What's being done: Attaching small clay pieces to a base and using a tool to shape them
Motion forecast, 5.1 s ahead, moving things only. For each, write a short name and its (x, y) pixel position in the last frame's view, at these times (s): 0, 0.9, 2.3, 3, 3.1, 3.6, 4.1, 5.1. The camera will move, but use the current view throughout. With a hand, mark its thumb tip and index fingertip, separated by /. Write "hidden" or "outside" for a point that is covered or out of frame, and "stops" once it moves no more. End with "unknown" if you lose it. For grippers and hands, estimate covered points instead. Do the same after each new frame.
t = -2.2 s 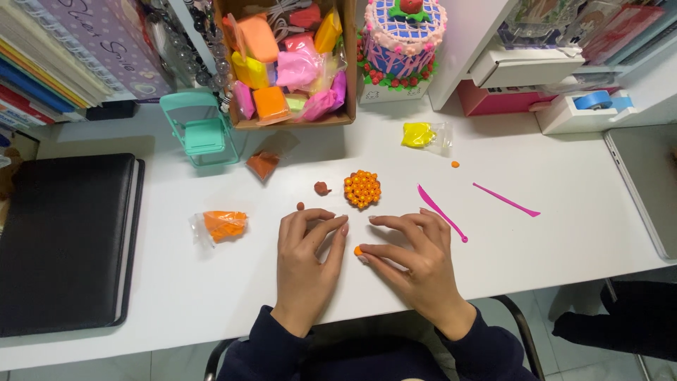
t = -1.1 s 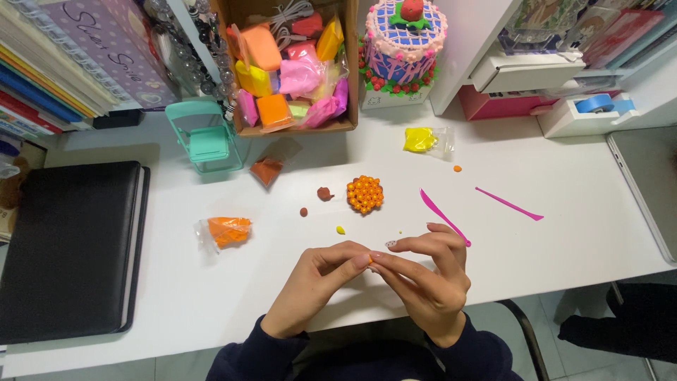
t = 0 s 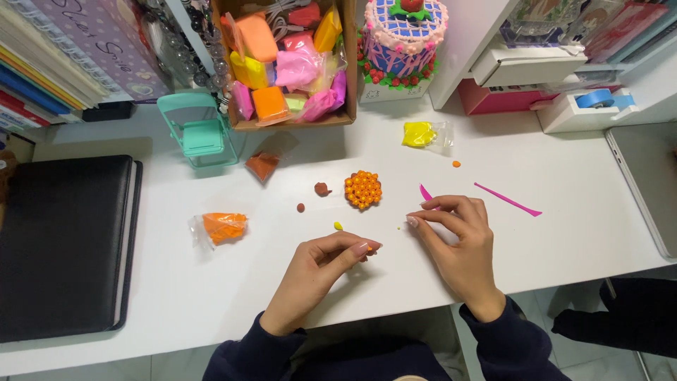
right hand: (413, 218)/(413, 215) (422, 250)/(407, 224) (440, 249)/(413, 224) (448, 240)/(402, 222) (457, 236)/(403, 220) (455, 231)/(399, 222) (447, 232)/(403, 221) (410, 225)/(415, 211)

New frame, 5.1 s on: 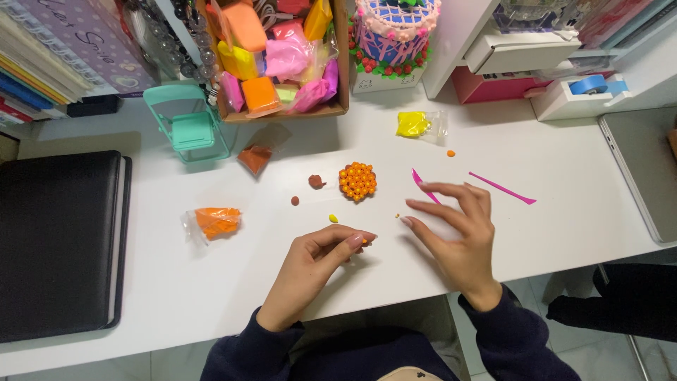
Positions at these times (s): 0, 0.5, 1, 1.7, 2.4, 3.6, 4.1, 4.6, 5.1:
right hand: (406, 216)/(410, 202) (367, 243)/(364, 236) (370, 242)/(369, 235) (417, 206)/(408, 196) (426, 231)/(400, 205) (462, 222)/(412, 204) (454, 216)/(396, 211) (449, 221)/(398, 211) (417, 213)/(401, 209)

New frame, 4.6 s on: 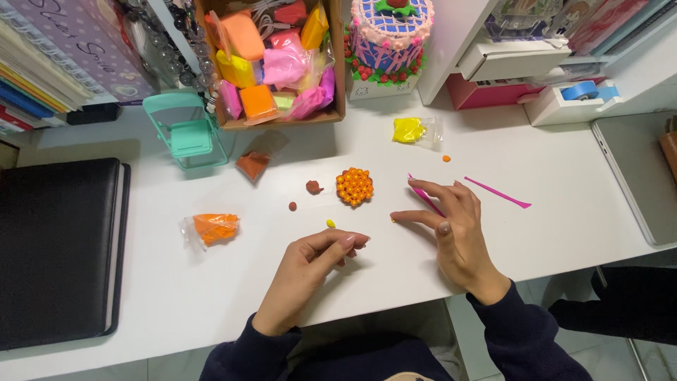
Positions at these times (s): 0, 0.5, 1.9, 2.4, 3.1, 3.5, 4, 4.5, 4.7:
left hand: (351, 237)/(367, 241) (351, 239)/(368, 242) (342, 231)/(365, 254) (345, 235)/(361, 254) (349, 236)/(365, 243) stops
right hand: (444, 225)/(394, 216) (413, 218)/(397, 213) (357, 243)/(353, 231) (359, 241)/(357, 236) (410, 224)/(390, 221) (400, 257)/(379, 232) (396, 271)/(380, 236) (449, 240)/(410, 217) (437, 239)/(405, 213)

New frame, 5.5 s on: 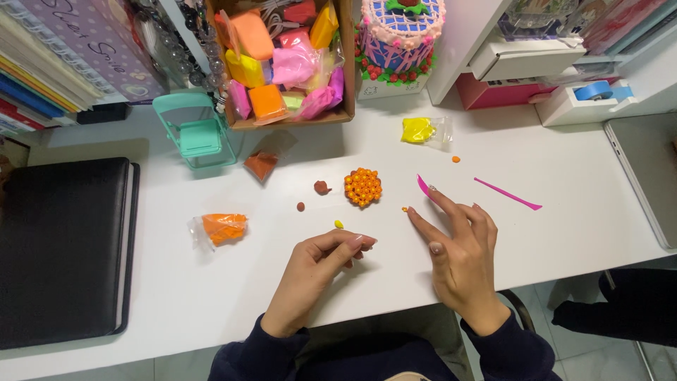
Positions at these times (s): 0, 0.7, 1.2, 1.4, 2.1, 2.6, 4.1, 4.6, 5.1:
tiny orange and yellow clay flower: (404, 210) (414, 223) stops
left hand: (358, 239)/(374, 245) (359, 239)/(375, 244) (358, 237)/(376, 244) (358, 238)/(377, 245) (362, 243)/(374, 259) (363, 243)/(380, 252) stops
right hand: (435, 244)/(409, 214) (426, 225)/(418, 222) (423, 231)/(424, 226) (399, 252)/(398, 235) (373, 248)/(368, 243) (394, 237)/(389, 232) (445, 234)/(416, 210) (453, 233)/(416, 211) (463, 223)/(417, 205)

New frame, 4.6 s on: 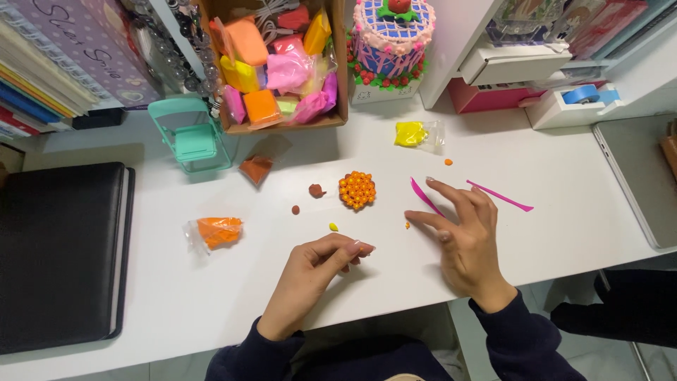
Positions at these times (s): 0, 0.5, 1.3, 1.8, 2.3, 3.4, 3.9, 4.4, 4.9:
tiny orange and yellow clay flower: (407, 225) (407, 225) (407, 226) (407, 226) (389, 222) hidden (389, 221) stops
left hand: (355, 245)/(373, 250) (354, 245)/(372, 249) (354, 245)/(372, 250) (355, 246)/(373, 250) (355, 245)/(373, 251) (357, 248)/(369, 260) (357, 245)/(374, 253) (355, 245)/(373, 253) (361, 248)/(361, 238)
right hand: (445, 235)/(409, 214) (453, 225)/(410, 208) (466, 217)/(406, 215) (470, 215)/(420, 195) (393, 223)/(393, 220) (367, 253)/(366, 250) (402, 241)/(394, 234) (388, 249)/(378, 240) (434, 250)/(418, 226)

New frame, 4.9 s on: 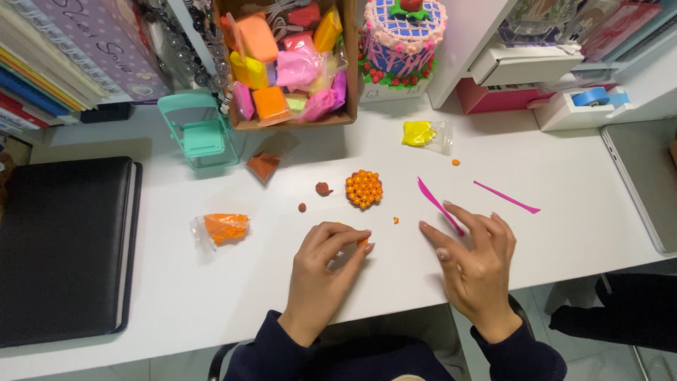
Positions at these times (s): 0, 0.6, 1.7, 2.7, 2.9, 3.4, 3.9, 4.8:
left hand: (368, 247)/(368, 236) (370, 248)/(370, 237) (374, 252)/(373, 242) (370, 245)/(372, 232) (370, 246)/(371, 234) (374, 248)/(370, 231) (407, 250)/(392, 220) (398, 251)/(386, 220)
right hand: (442, 250)/(425, 226) (451, 250)/(431, 230) (447, 239)/(395, 220) (449, 235)/(418, 207) (410, 232)/(402, 213) (408, 230)/(397, 216) (408, 232)/(399, 216) (399, 231)/(397, 216)

